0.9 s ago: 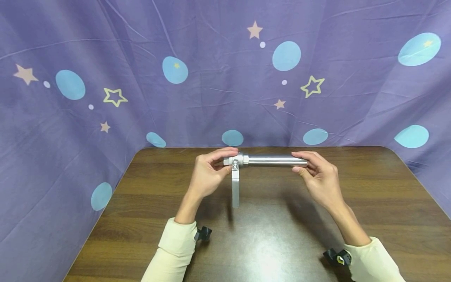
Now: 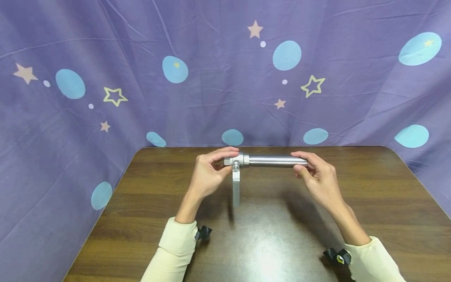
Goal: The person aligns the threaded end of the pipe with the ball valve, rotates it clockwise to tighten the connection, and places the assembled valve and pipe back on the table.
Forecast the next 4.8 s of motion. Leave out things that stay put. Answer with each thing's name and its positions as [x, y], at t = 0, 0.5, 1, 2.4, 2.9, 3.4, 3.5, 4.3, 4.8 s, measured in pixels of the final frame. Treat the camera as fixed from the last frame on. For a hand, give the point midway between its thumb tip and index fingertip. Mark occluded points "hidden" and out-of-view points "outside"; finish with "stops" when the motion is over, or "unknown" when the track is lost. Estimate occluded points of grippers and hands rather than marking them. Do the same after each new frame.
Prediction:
metal ball valve with lever handle: [236, 164] [236, 164] [236, 164] [236, 165] [236, 165] [235, 164] [235, 164] [234, 172] [233, 182]
shiny steel pipe: [278, 161] [278, 160] [278, 160] [278, 162] [278, 162] [277, 160] [277, 160] [274, 169] [271, 179]
left hand: [230, 162] [229, 162] [230, 161] [230, 161] [230, 162] [229, 162] [229, 162] [229, 169] [227, 178]
right hand: [288, 161] [287, 159] [287, 160] [288, 162] [287, 162] [288, 162] [288, 161] [285, 169] [280, 180]

